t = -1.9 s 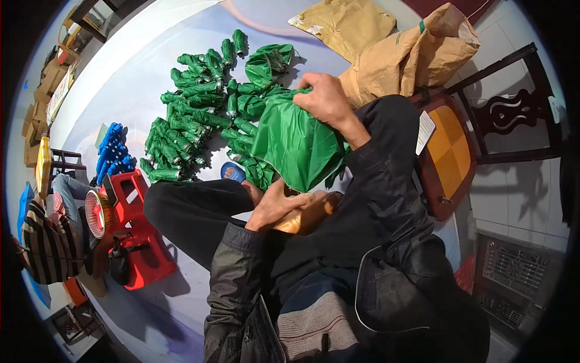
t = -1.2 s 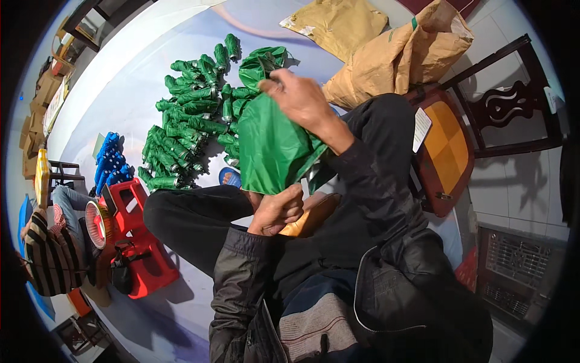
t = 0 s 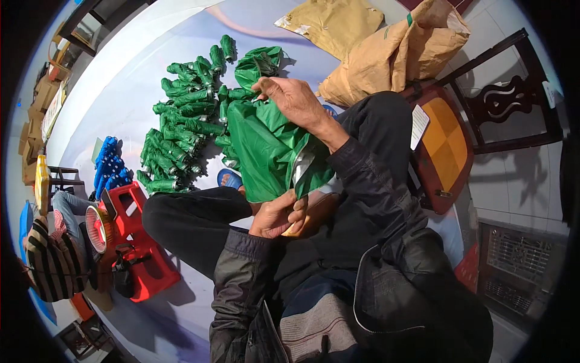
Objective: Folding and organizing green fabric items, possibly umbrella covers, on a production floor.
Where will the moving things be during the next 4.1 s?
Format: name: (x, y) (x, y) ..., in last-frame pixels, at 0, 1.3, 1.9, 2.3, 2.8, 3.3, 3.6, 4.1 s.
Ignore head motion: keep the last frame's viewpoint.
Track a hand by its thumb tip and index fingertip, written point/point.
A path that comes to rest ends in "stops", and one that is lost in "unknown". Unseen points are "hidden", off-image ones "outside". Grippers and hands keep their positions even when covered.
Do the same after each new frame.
green folding umbrella: (274, 150) (236, 148) (239, 143) (247, 142) (252, 140) (252, 139) (240, 138) (233, 141)
left hand: (286, 187)/(298, 196) (275, 174)/(281, 195) (270, 172)/(275, 192) (273, 173)/(282, 192) (279, 176)/(282, 196) (275, 173)/(282, 191) (259, 169)/(269, 186) (264, 171)/(271, 188)
right hand: (262, 91)/(262, 91) (285, 128)/(289, 150) (298, 140)/(299, 155) (286, 160)/(279, 153) (260, 159)/(259, 138) (271, 160)/(265, 148) (277, 174)/(267, 160) (274, 182)/(265, 168)

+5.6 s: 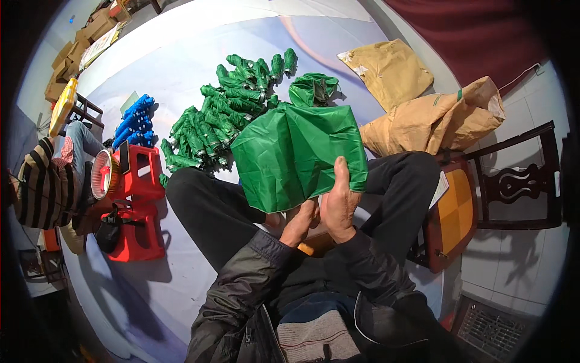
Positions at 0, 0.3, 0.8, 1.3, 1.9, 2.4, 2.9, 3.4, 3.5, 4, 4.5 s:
green folding umbrella: (293, 156) (289, 155) (294, 159) (275, 151) (280, 150) (287, 156) (293, 158) (294, 155) (286, 156) (300, 152) (297, 162)
left hand: (308, 196)/(312, 188) (296, 196)/(308, 190) (305, 203)/(301, 190) (285, 193)/(296, 191) (301, 191)/(311, 185) (305, 181)/(308, 195) (335, 181)/(333, 194) (324, 188)/(320, 201) (320, 192)/(317, 206) (317, 203)/(313, 218) (325, 209)/(321, 207)
right hand: (334, 166)/(337, 157) (321, 188)/(317, 186) (274, 159)/(289, 121) (293, 219)/(301, 192) (341, 157)/(325, 162) (258, 192)/(266, 177) (247, 206)/(258, 202) (253, 225)/(255, 205) (265, 223)/(264, 208) (259, 221)/(261, 199) (281, 163)/(286, 131)

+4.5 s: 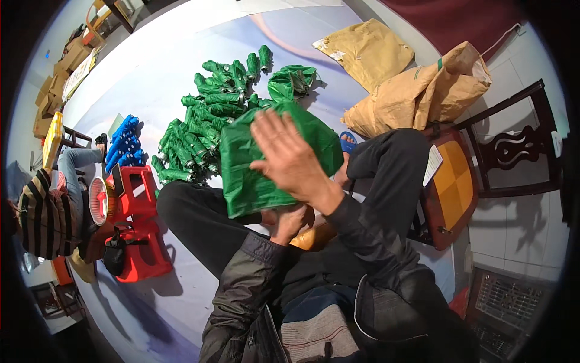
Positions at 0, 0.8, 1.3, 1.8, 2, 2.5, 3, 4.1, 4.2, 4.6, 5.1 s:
green folding umbrella: (276, 159) (298, 164) (316, 162) (312, 164) (306, 161) (304, 163) (277, 152) (271, 157) (271, 157) (274, 160) (276, 161)
left hand: (315, 201)/(311, 200) (317, 210)/(309, 225) (320, 209)/(320, 206) (319, 209)/(317, 209) (315, 207)/(315, 213) (314, 204)/(305, 215) (295, 188)/(291, 202) (296, 186)/(293, 201) (296, 185)/(294, 201) (299, 190)/(305, 197) (306, 199)/(310, 191)
right hand: (257, 163)/(256, 130) (299, 123)/(296, 109) (312, 112)/(308, 107) (293, 112)/(299, 116) (287, 111)/(297, 115) (283, 108)/(292, 110) (334, 189)/(324, 180) (328, 184)/(328, 168) (325, 184)/(322, 169) (297, 193)/(291, 189) (288, 196)/(291, 169)

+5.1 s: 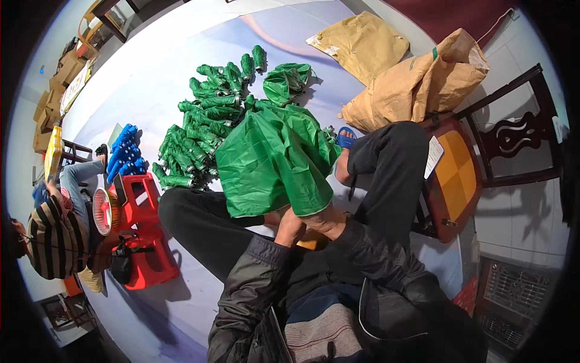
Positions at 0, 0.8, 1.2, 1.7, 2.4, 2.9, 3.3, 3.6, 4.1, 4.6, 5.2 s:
green folding umbrella: (274, 162) (275, 163) (275, 163) (278, 164) (281, 163) (287, 162) (288, 164) (282, 161) (290, 154) (272, 158) (274, 156)
left hand: (306, 198)/(311, 190) (309, 200)/(314, 196) (309, 208)/(312, 198) (310, 205)/(313, 200) (310, 209)/(313, 198) (313, 210)/(312, 202) (311, 196)/(316, 201) (311, 195)/(315, 201) (308, 191)/(306, 206) (293, 188)/(301, 203) (290, 184)/(297, 199)
right hand: (287, 197)/(288, 170) (300, 190)/(294, 176) (295, 198)/(293, 174) (298, 190)/(295, 170) (302, 198)/(303, 174) (302, 206)/(295, 180) (290, 207)/(282, 177) (272, 222)/(267, 200) (250, 230)/(247, 217) (345, 168)/(330, 177) (324, 193)/(314, 199)

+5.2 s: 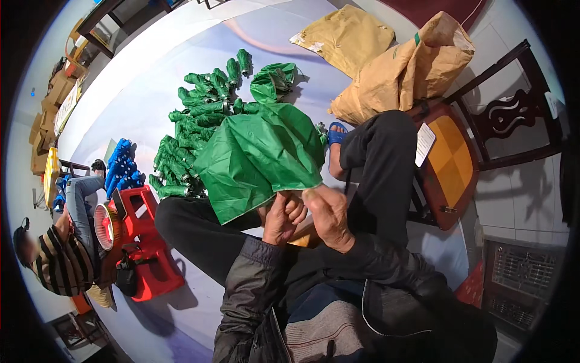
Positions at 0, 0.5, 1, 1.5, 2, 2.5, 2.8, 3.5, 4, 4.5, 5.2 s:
green folding umbrella: (260, 159) (260, 159) (270, 158) (271, 160) (272, 160) (283, 159) (289, 159) (292, 157) (263, 150) (271, 151) (275, 151)
left hand: (279, 185)/(288, 199) (287, 192)/(294, 210) (292, 192)/(299, 205) (295, 197)/(302, 201) (292, 201)/(301, 199) (286, 213)/(289, 208) (288, 212)/(292, 210) (302, 197)/(304, 206) (269, 184)/(272, 201) (283, 189)/(283, 208) (294, 191)/(293, 208)
right hand: (311, 191)/(302, 197) (283, 186)/(289, 179) (285, 195)/(287, 197) (292, 211)/(284, 202) (284, 195)/(279, 186) (279, 218)/(266, 206) (285, 224)/(266, 212) (256, 218)/(244, 199) (309, 208)/(295, 196) (309, 157)/(304, 141) (301, 182)/(296, 172)

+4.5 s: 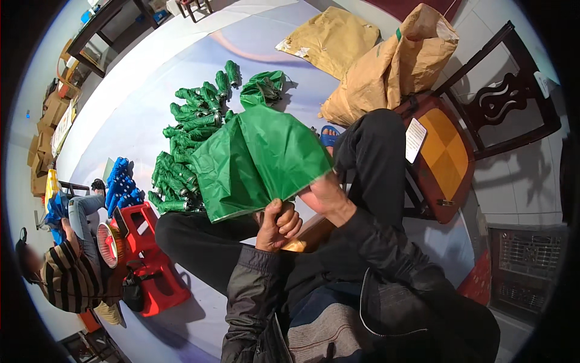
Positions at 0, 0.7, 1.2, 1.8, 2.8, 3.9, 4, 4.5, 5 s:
green folding umbrella: (259, 162) (264, 161) (263, 171) (262, 167) (270, 168) (282, 180) (282, 180) (281, 166) (253, 168)
left hand: (275, 198)/(277, 216) (286, 199)/(286, 216) (302, 203)/(305, 207) (266, 212)/(281, 220) (290, 212)/(279, 238) (305, 217)/(305, 216) (304, 215)/(304, 217) (294, 207)/(289, 229) (287, 200)/(294, 208)
right hand: (297, 164)/(291, 149) (292, 189)/(287, 180) (278, 216)/(267, 199) (249, 233)/(236, 215) (309, 114)/(299, 102) (266, 135)/(270, 132) (263, 133)/(269, 130) (286, 84)/(281, 91) (271, 206)/(267, 175)

